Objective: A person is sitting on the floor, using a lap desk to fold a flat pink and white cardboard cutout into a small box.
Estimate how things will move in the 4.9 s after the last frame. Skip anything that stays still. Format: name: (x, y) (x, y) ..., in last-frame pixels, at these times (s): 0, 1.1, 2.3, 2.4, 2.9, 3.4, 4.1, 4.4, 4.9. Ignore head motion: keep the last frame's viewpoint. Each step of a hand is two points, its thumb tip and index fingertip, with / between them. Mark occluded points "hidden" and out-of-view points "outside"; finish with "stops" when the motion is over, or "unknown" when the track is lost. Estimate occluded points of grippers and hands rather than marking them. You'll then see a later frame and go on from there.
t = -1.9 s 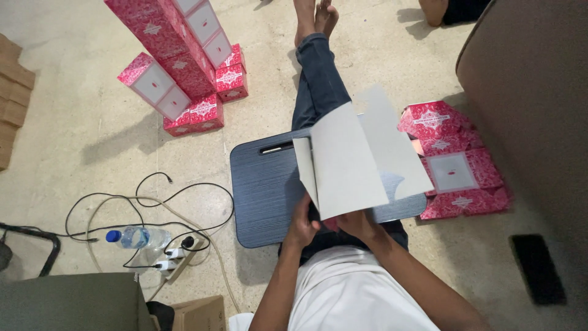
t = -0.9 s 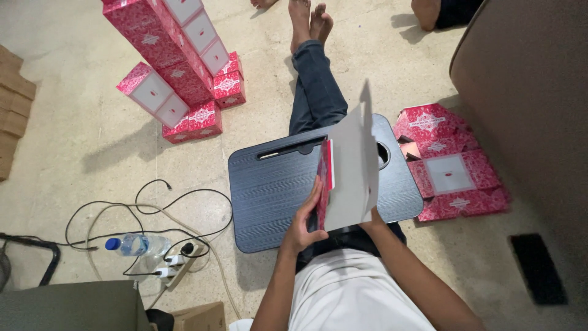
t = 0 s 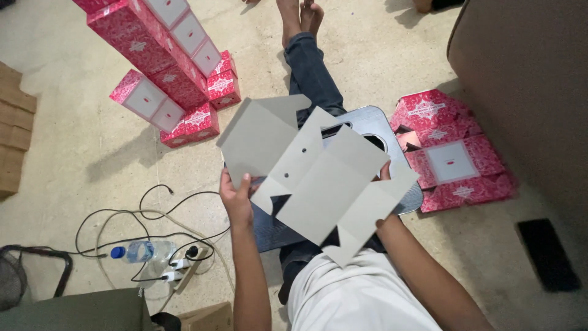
pink and white cardboard box cutout: (314, 179) (288, 166) (295, 163) (294, 164) (294, 165) (300, 167) (299, 175) stops
left hand: (248, 174)/(236, 164) (326, 200)/(313, 176) (328, 202)/(320, 181) (328, 203)/(318, 181) (329, 205)/(317, 181) (329, 216)/(315, 185) (321, 221)/(319, 190) (321, 234)/(304, 190) (324, 235)/(313, 198)
right hand: (385, 169)/(359, 158) (318, 193)/(331, 161) (337, 230)/(331, 218) (338, 228)/(332, 218) (332, 203)/(327, 195) (330, 226)/(333, 191) (324, 234)/(321, 202) (325, 235)/(320, 217) (326, 227)/(320, 218)

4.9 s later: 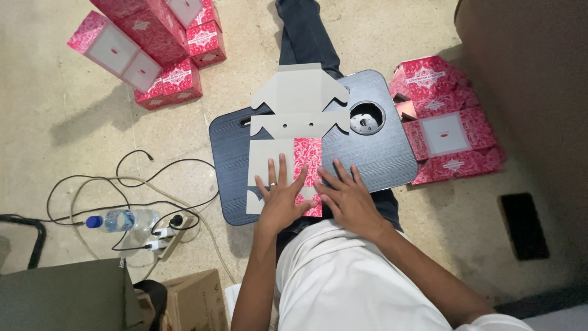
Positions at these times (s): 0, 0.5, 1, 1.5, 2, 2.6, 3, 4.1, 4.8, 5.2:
pink and white cardboard box cutout: (294, 142) (295, 141) (300, 143) (298, 148) (298, 149) (300, 152) (296, 149) (286, 149) stops
left hand: (318, 205)/(307, 166) (315, 203)/(306, 166) (306, 200)/(310, 176) (334, 186)/(320, 158) (324, 187)/(322, 165) (320, 181)/(305, 153) (306, 170)/(291, 149) (304, 157)/(305, 139) stops
right hand: (321, 197)/(314, 187) (317, 161)/(315, 148) (302, 210)/(312, 166) (320, 232)/(317, 201) (318, 215)/(316, 185) (313, 197)/(320, 156) (303, 197)/(312, 156) (295, 202)/(308, 148) (299, 195)/(309, 128) (317, 194)/(326, 160)

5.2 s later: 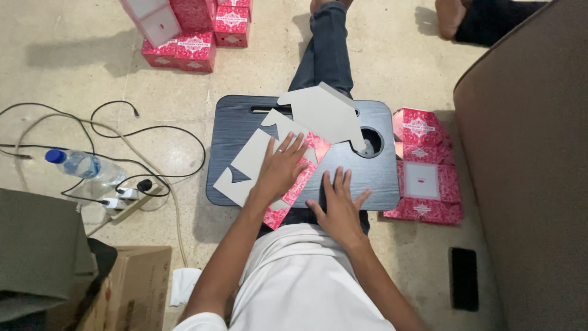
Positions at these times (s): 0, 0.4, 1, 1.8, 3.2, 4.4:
pink and white cardboard box cutout: (288, 153) (279, 156) (283, 162) (285, 156) (289, 137) (294, 139)
left hand: (309, 161)/(309, 143) (290, 183)/(303, 163) (323, 196)/(331, 177) (319, 196)/(328, 180) (334, 201)/(326, 172) (334, 205)/(329, 177)
right hand: (309, 203)/(326, 173) (327, 199)/(344, 172) (324, 191)/(335, 167) (350, 183)/(344, 174) (329, 218)/(342, 183) (331, 206)/(340, 179)

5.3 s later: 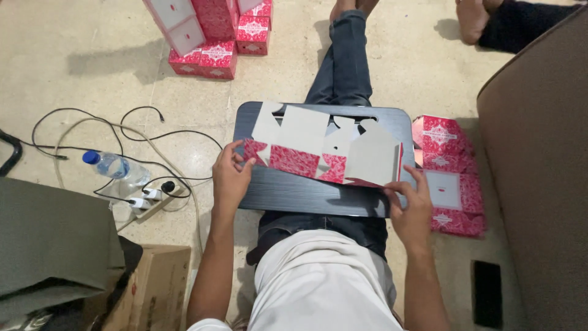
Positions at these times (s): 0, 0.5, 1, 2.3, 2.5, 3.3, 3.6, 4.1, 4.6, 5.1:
pink and white cardboard box cutout: (320, 149) (327, 144) (342, 141) (367, 157) (367, 156) (357, 153) (359, 155) (352, 161) (341, 166) (334, 165)
left hand: (253, 161)/(242, 143) (277, 177)/(270, 185) (310, 187)/(311, 188) (313, 195)/(317, 207) (315, 197)/(314, 209) (311, 195)/(307, 207) (300, 192)/(308, 206) (314, 193)/(311, 213) (322, 199)/(318, 210) (309, 194)/(301, 212)
right hand: (389, 188)/(390, 187) (401, 161)/(406, 153) (314, 190)/(312, 201) (314, 199)/(322, 221) (318, 198)/(326, 223) (337, 188)/(344, 207) (333, 189)/(337, 209) (331, 193)/(331, 211) (324, 199)/(332, 221) (336, 192)/(336, 211)

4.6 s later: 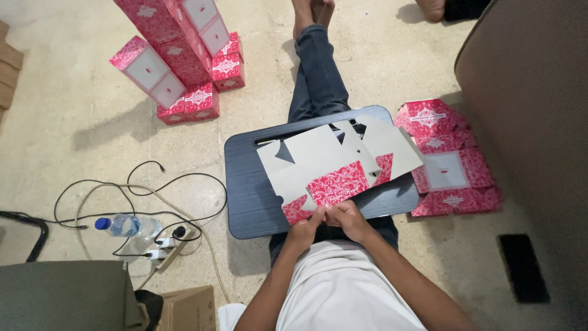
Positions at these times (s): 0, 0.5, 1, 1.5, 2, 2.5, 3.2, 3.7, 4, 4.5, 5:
pink and white cardboard box cutout: (334, 167) (329, 169) (321, 172) (313, 179) (308, 182) (304, 184) (299, 181) (299, 180) (300, 182) (294, 180) (286, 173)
left hand: (324, 204)/(324, 215) (311, 202)/(308, 222) (302, 207)/(297, 226) (315, 203)/(314, 224) (328, 206)/(321, 221) (322, 208)/(322, 232) (315, 208)/(316, 226) (310, 210)/(309, 212) (328, 217)/(327, 219) (331, 211)/(330, 219) (311, 203)/(307, 209)
right hand: (326, 203)/(338, 223) (336, 194)/(341, 212) (346, 190)/(351, 210) (327, 206)/(340, 226) (326, 212)/(340, 225) (327, 212)/(342, 229) (332, 205)/(345, 224) (326, 212)/(327, 215) (323, 214)/(327, 231) (340, 201)/(327, 228) (353, 188)/(345, 209)

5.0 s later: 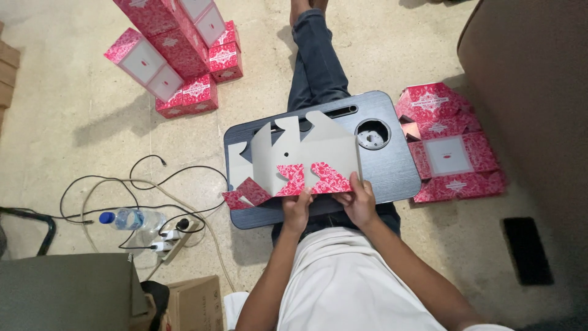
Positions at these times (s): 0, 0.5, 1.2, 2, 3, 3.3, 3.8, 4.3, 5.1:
pink and white cardboard box cutout: (285, 159) (315, 128) (296, 146) (310, 138) (314, 136) (326, 130) (321, 133) (323, 139) (348, 139)
left hand: (311, 188)/(307, 195) (330, 191)/(332, 188) (312, 185)/(313, 190) (335, 196)/(330, 204) (306, 188)/(307, 187) (294, 190)/(305, 181) (307, 180)/(305, 182) (303, 194)/(301, 192) (305, 175)/(311, 168)
right hand: (353, 171)/(345, 192) (355, 166)/(340, 181) (329, 193)/(329, 210) (325, 189)/(334, 210) (349, 178)/(355, 203) (344, 175)/(344, 203) (350, 179)/(331, 199) (335, 183)/(330, 199) (346, 190)/(335, 170)

